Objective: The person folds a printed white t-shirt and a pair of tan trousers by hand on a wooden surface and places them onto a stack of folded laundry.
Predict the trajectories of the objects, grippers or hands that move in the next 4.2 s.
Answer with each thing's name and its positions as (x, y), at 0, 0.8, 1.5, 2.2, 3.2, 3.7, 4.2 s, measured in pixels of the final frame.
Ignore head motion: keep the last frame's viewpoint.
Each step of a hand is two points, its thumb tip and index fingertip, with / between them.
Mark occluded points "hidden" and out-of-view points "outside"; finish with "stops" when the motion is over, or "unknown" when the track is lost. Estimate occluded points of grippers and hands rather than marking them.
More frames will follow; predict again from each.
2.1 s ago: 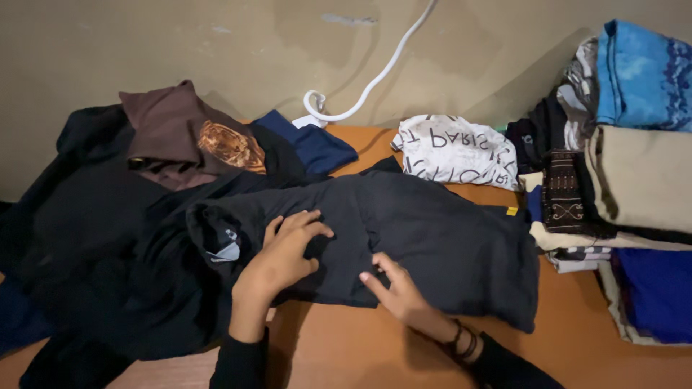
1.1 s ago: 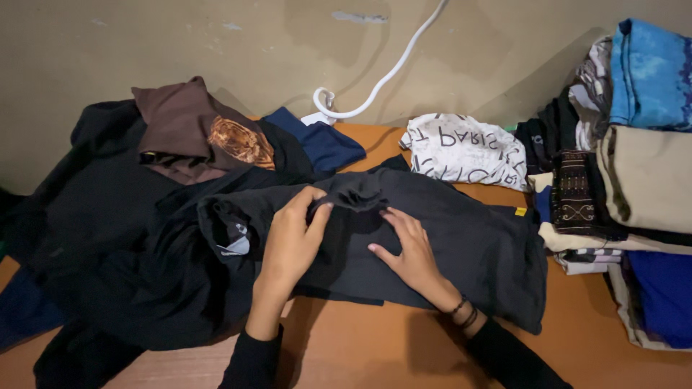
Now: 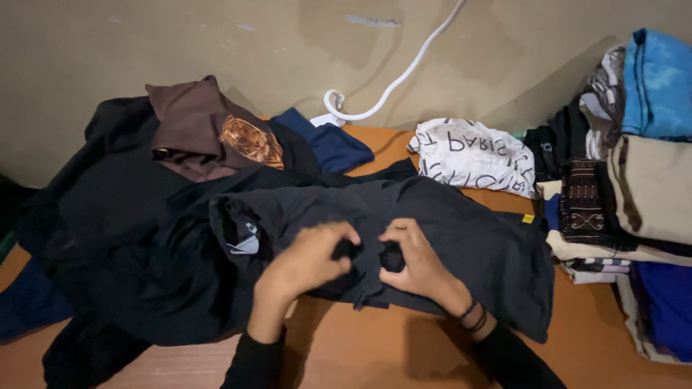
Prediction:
dark gray t-shirt with yellow tag: (384, 243) (368, 227) (377, 237) (386, 243) (427, 248) (442, 251) (446, 252)
left hand: (347, 267)/(355, 243) (231, 194)/(227, 188) (223, 207)/(229, 188) (260, 214)/(233, 198) (357, 224)/(364, 207) (365, 232)/(345, 220) (376, 239)/(349, 219)
right hand: (382, 267)/(384, 238) (421, 185)/(415, 179) (359, 261)/(344, 227) (341, 278)/(339, 234) (389, 231)/(400, 177) (400, 233)/(419, 192) (368, 261)/(391, 221)

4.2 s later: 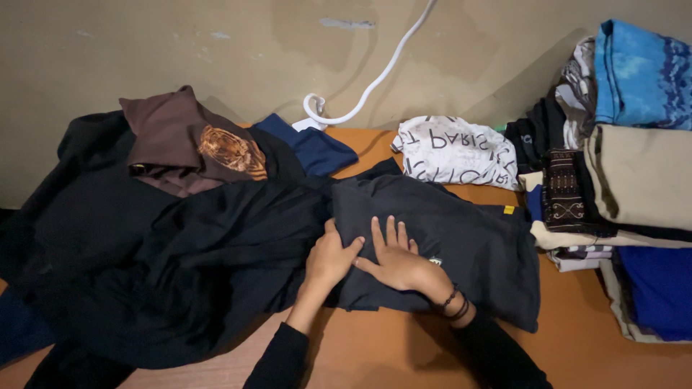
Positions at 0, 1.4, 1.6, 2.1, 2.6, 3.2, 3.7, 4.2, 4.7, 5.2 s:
dark gray t-shirt with yellow tag: (432, 249) (429, 254) (429, 254) (431, 253) (430, 260) (388, 290) (378, 288) (372, 268) (361, 269) (373, 288)
left hand: (362, 240)/(334, 222) (359, 245)/(340, 228) (368, 250)/(350, 234) (377, 244)/(347, 224) (382, 278)/(351, 222) (336, 277)/(342, 243) (326, 246)/(352, 222) (357, 253)/(362, 234) (387, 339)/(396, 329) (332, 265)/(351, 238)
right hand: (356, 263)/(377, 221) (414, 249)/(420, 218) (396, 240)/(412, 209) (381, 226)/(399, 187) (379, 231)/(393, 200) (393, 253)/(386, 202) (389, 262)/(387, 209) (397, 227)/(386, 196) (396, 220)/(386, 193) (405, 285)/(397, 264)

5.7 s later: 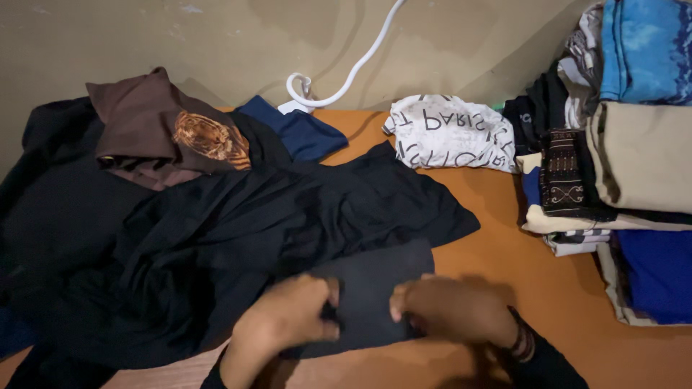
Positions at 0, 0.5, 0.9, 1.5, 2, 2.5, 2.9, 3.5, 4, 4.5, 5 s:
dark gray t-shirt with yellow tag: (362, 297) (365, 306) (370, 313) (395, 296) (420, 201) (458, 111) (455, 114) stops
left hand: (320, 349)/(327, 316) (333, 308)/(322, 272) (345, 319)/(330, 283) (341, 305)/(349, 294) (358, 173)/(370, 181) (415, 103)/(409, 92) (427, 113)/(405, 96) (456, 91)/(442, 52) (466, 135)/(450, 90) (459, 135)/(458, 84) (455, 136)/(461, 99)
right hand: (417, 324)/(404, 322) (400, 315)/(377, 251) (400, 306)/(389, 267) (438, 271)/(415, 257) (503, 158)/(476, 164) (517, 117)/(547, 85) (505, 117)/(528, 98) (505, 92)/(523, 64) (464, 100)/(470, 87) (470, 102)/(483, 85) (465, 117)/(471, 92)

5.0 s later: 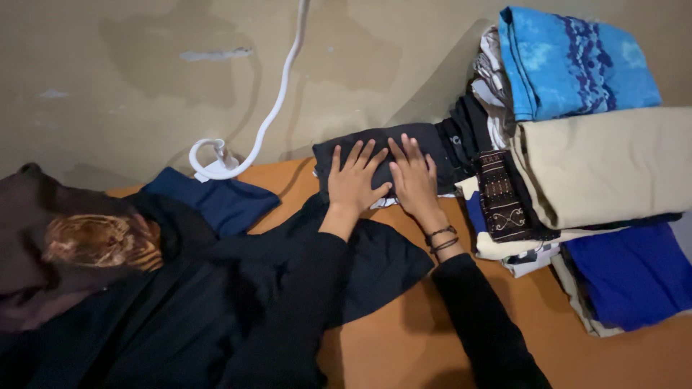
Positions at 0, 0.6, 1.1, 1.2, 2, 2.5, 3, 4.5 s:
black trousers: (189, 313) (189, 313) (165, 369) (161, 379) outside (182, 384) (200, 377) (256, 381)
left hand: (388, 187)/(385, 150) (385, 198)/(383, 158) (301, 329)/(275, 286) (295, 355)/(267, 311) outside/(280, 362) (266, 365)/(232, 331) (274, 386)/(251, 334) outside
right hand: (393, 167)/(393, 141) (388, 234)/(397, 205) (358, 277)/(364, 242) (339, 305)/(337, 269) (361, 278)/(351, 262) (378, 263)/(371, 238) (323, 339)/(312, 300) (347, 354)/(331, 333)

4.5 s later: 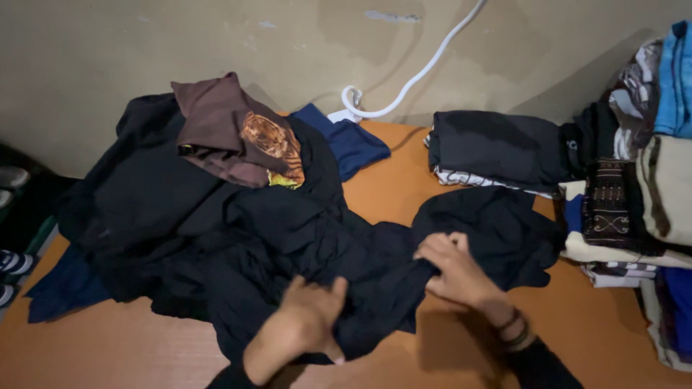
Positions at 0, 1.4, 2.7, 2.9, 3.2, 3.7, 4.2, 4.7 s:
black trousers: (351, 270) (381, 221) (409, 257) (405, 256) (405, 249) (410, 256) (416, 253) (408, 260)
left hand: (342, 367)/(337, 299) (286, 233)/(298, 208) (281, 268)/(259, 259) (287, 263)/(266, 240) (299, 295)/(284, 240) (291, 224)/(269, 207) (301, 279)/(289, 253) (316, 280)/(319, 253)
right hand: (425, 280)/(417, 258) (531, 218)/(543, 194) (462, 266)/(490, 233) (453, 273)/(479, 240) (386, 334)/(375, 273) (396, 355)/(386, 352) (454, 337)/(439, 326) (367, 304)/(363, 245)

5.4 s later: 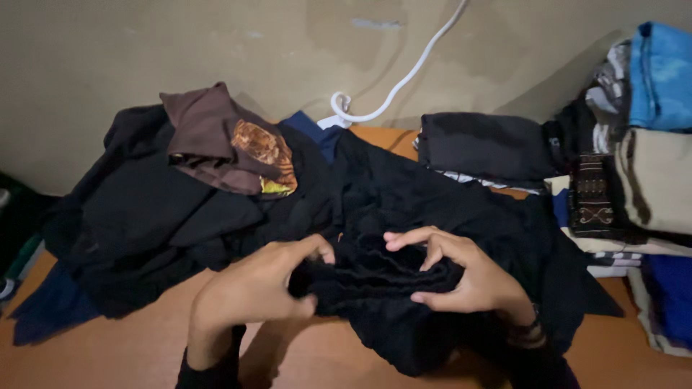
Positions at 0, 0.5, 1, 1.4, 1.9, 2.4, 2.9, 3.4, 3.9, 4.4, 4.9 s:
black trousers: (416, 265) (434, 257) (420, 254) (414, 256) (421, 246) (444, 252) (444, 260) (444, 263) (456, 251) (441, 254) (444, 262)
left hand: (314, 303)/(327, 259) (342, 247)/(348, 212) (317, 212)/(317, 176) (333, 221)/(335, 193) (325, 157)/(325, 138) (357, 189)/(387, 176) (410, 230)/(415, 222) (423, 249)/(426, 225) (454, 275)/(412, 155) (379, 234)/(371, 180) (421, 258)/(401, 223)
right hand: (415, 298)/(433, 275) (457, 273)/(451, 235) (468, 274)/(459, 233) (481, 239)/(478, 212) (500, 233)/(504, 200) (495, 258)/(501, 237) (468, 261)/(449, 234) (441, 268)/(430, 219) (459, 202)/(476, 188) (442, 231)/(441, 184) (424, 255)/(428, 202)

